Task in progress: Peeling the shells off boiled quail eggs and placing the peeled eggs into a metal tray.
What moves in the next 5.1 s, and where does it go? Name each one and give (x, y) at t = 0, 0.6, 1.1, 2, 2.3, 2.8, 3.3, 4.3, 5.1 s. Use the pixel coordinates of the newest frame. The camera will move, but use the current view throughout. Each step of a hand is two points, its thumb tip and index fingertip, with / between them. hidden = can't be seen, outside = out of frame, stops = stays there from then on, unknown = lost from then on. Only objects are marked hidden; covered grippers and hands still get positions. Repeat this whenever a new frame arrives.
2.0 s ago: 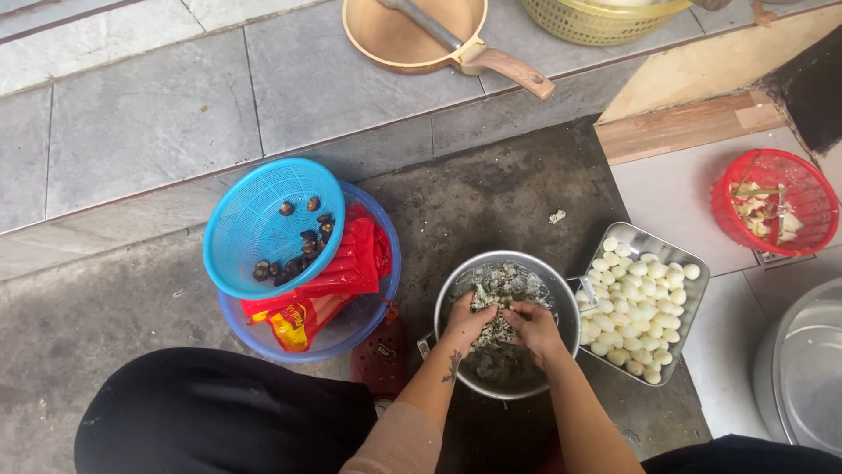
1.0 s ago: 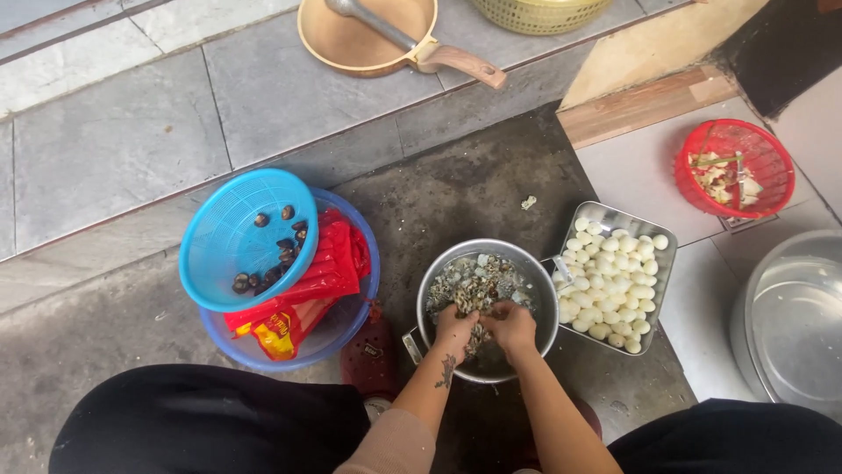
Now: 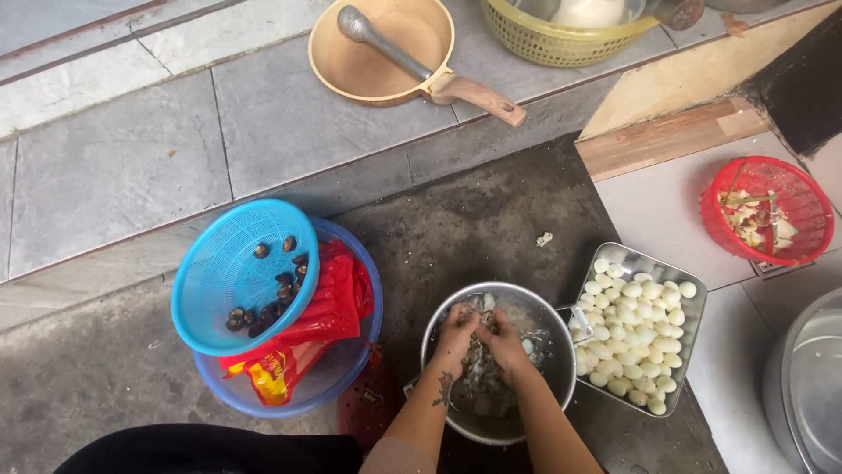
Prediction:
clump of speckled eggshells: (487, 329) (498, 334) (498, 353) (509, 367) stops
left hand: (477, 308)/(467, 302) (487, 350)/(485, 321) (478, 354)/(484, 325) (494, 368)/(500, 357) (503, 348)/(507, 336) (530, 337)/(534, 327) (532, 344)/(537, 336) (518, 340)/(521, 331) (521, 341)/(524, 331)
right hand: (469, 315)/(492, 308) (472, 383)/(488, 346) (513, 371)/(512, 356) (620, 370)/(611, 335) (621, 308)/(612, 276) (670, 324)/(665, 315) (619, 365)/(622, 365) (645, 270)/(650, 273) (685, 360)/(682, 359)

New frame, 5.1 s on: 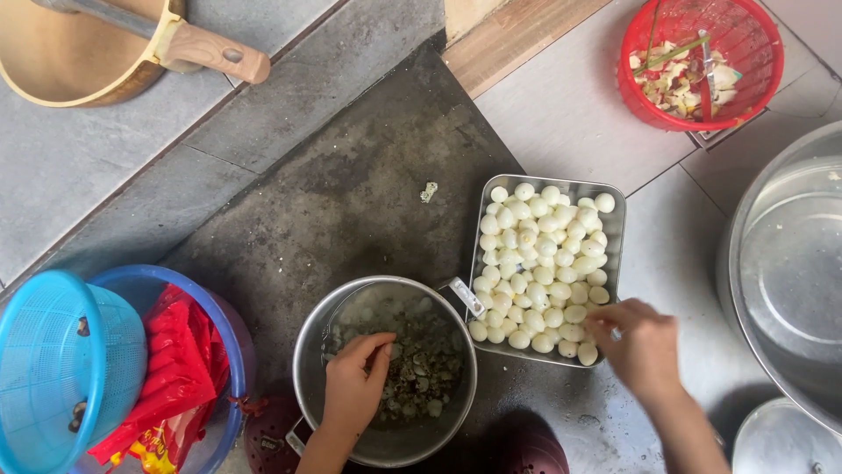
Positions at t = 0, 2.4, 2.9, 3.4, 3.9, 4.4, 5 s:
blue plastic colander: (68, 374) (21, 370) outside outside outside outside (7, 362)
two-handled metal pot: (384, 371) (384, 371) (384, 371) (384, 371) (384, 371) (384, 371) (342, 332)
bunch of dark mushrooms: (78, 413) (48, 403) outside outside outside hidden hidden
clump of speckled eggshells: (414, 375) (414, 375) (414, 375) (414, 375) (414, 375) (414, 375) (341, 352)
left hand: (387, 353)/(392, 338) (75, 386)/(112, 381) outside outside outside outside (16, 456)/outside

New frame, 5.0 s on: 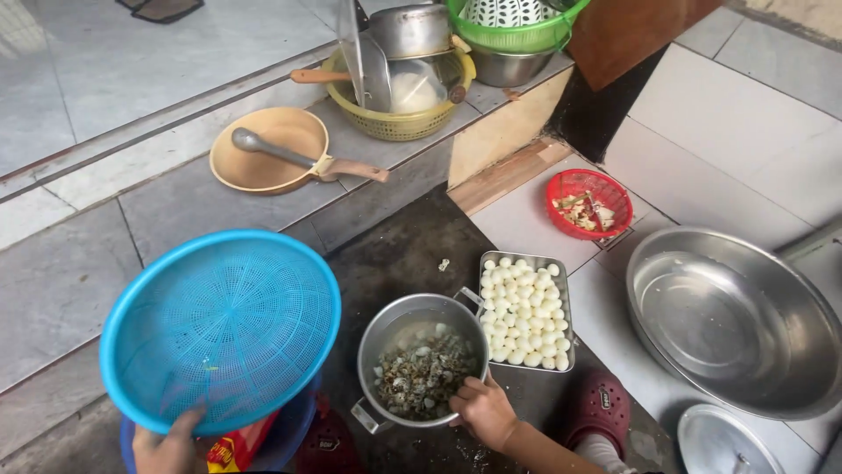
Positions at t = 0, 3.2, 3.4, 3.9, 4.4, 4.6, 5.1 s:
blue plastic colander: (221, 332) (319, 297) (303, 295) (343, 285) (375, 274) (393, 257) (452, 205)
rectangular metal tray: (526, 312) (526, 312) (526, 312) (526, 312) (526, 312) (545, 307) (570, 300)
two-handled metal pot: (422, 359) (499, 226) (438, 253) (414, 261) stops
pile of peeled quail eggs: (524, 313) (524, 313) (524, 313) (524, 313) (524, 313) (524, 313) (568, 300)
clump of speckled eggshells: (421, 375) (601, 200) stops
left hand: (196, 410)/(160, 386) (301, 357)/(286, 344) (288, 356)/(276, 345) (316, 339)/(300, 324) (347, 328)/(333, 307) (365, 308)/(356, 292) (411, 241)/(407, 237)
right hand: (456, 421)/(459, 408) (552, 271)/(546, 252) (467, 287)/(474, 278) (554, 301)/(528, 267) (593, 392)/(616, 388) (557, 379)/(551, 383) (600, 364)/(604, 352)

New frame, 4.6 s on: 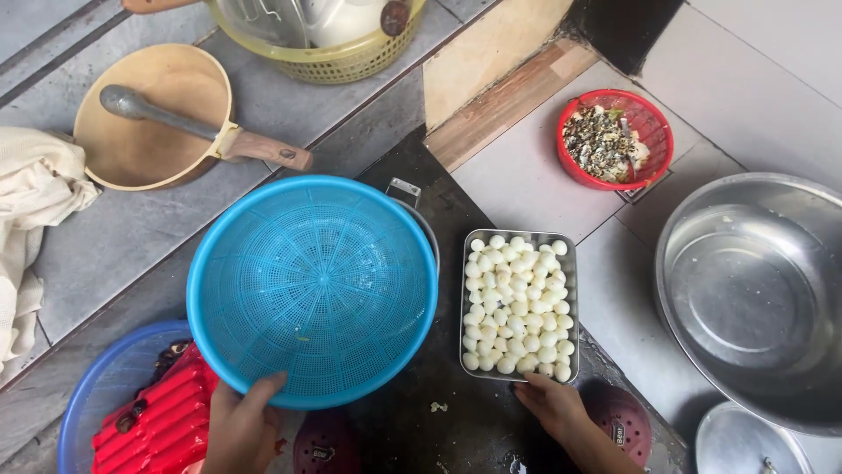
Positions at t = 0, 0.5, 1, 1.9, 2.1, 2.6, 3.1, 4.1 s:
blue plastic colander: (312, 291) (375, 221) (528, 209) (642, 248) (640, 253) (600, 241) (571, 236) (559, 238)
rectangular metal tray: (518, 307) (558, 306) (738, 330) (837, 265) (806, 245) (800, 185) (831, 281) outside
pile of peeled quail eggs: (517, 307) (547, 305) (725, 331) (683, 243) (645, 249) (605, 236) (578, 233) (571, 234)
left hand: (275, 383)/(267, 349) (316, 296)/(318, 277) (483, 248)/(447, 197) (581, 293)/(557, 227) (566, 299)/(542, 242) (545, 294)/(526, 238) (523, 287)/(503, 239) (508, 286)/(494, 239)
right hand: (534, 379)/(528, 377) (582, 370)/(588, 345) (814, 445)/(799, 428) outside outside outside outside (606, 332)/(612, 312)

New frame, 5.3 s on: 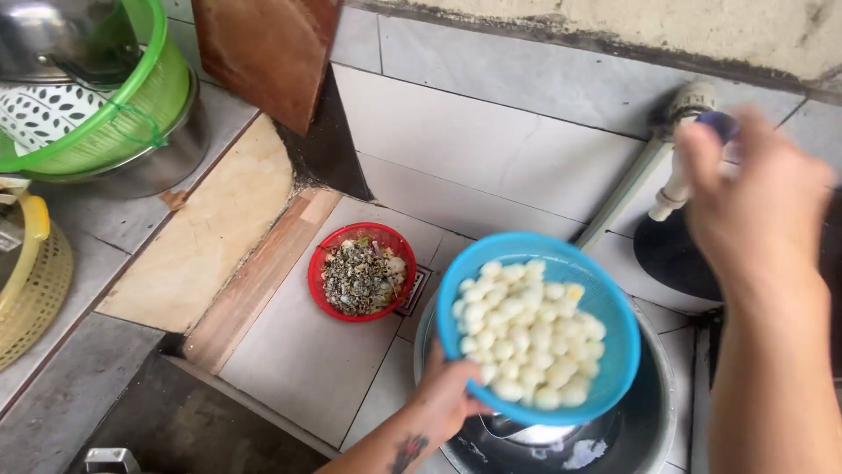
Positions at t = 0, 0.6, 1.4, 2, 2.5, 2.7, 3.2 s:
blue plastic colander: (537, 328) (604, 285) (558, 252) (559, 275) (610, 295) (637, 273) (556, 241)
pile of peeled quail eggs: (529, 333) (593, 295) (548, 257) (550, 280) (599, 304) (614, 281) (545, 249)
blue faucet handle: (714, 128) (739, 101) stops
left hand: (478, 382)/(463, 322) (541, 326)/(528, 263) (535, 319)/(493, 265) (505, 339)/(484, 277) (529, 346)/(529, 296) (558, 334)/(550, 277) (543, 317)/(490, 269)
right hand: (692, 145)/(740, 144) (638, 248)/(609, 243) (624, 259)/(595, 254) (663, 250)/(637, 242) (656, 255)/(627, 241) (651, 254)/(627, 242) (653, 268)/(621, 261)

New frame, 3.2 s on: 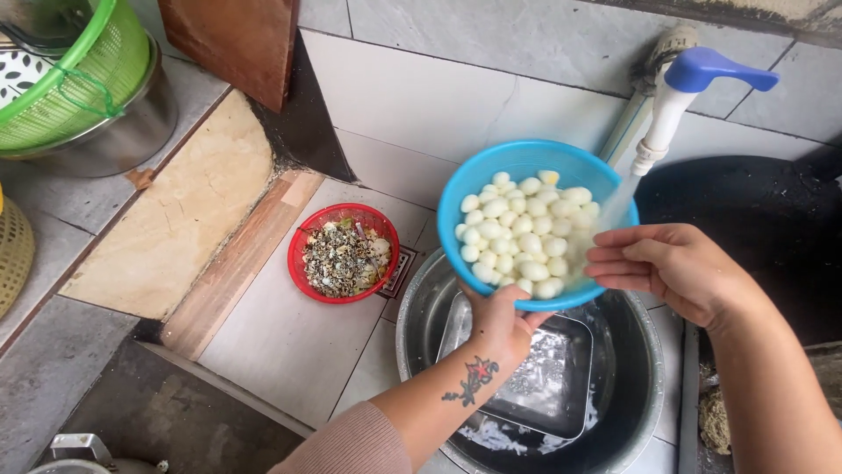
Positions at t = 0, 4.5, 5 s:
blue plastic colander: (537, 225) outside outside
pile of peeled quail eggs: (526, 233) outside outside
left hand: (524, 303)/(472, 256) outside outside

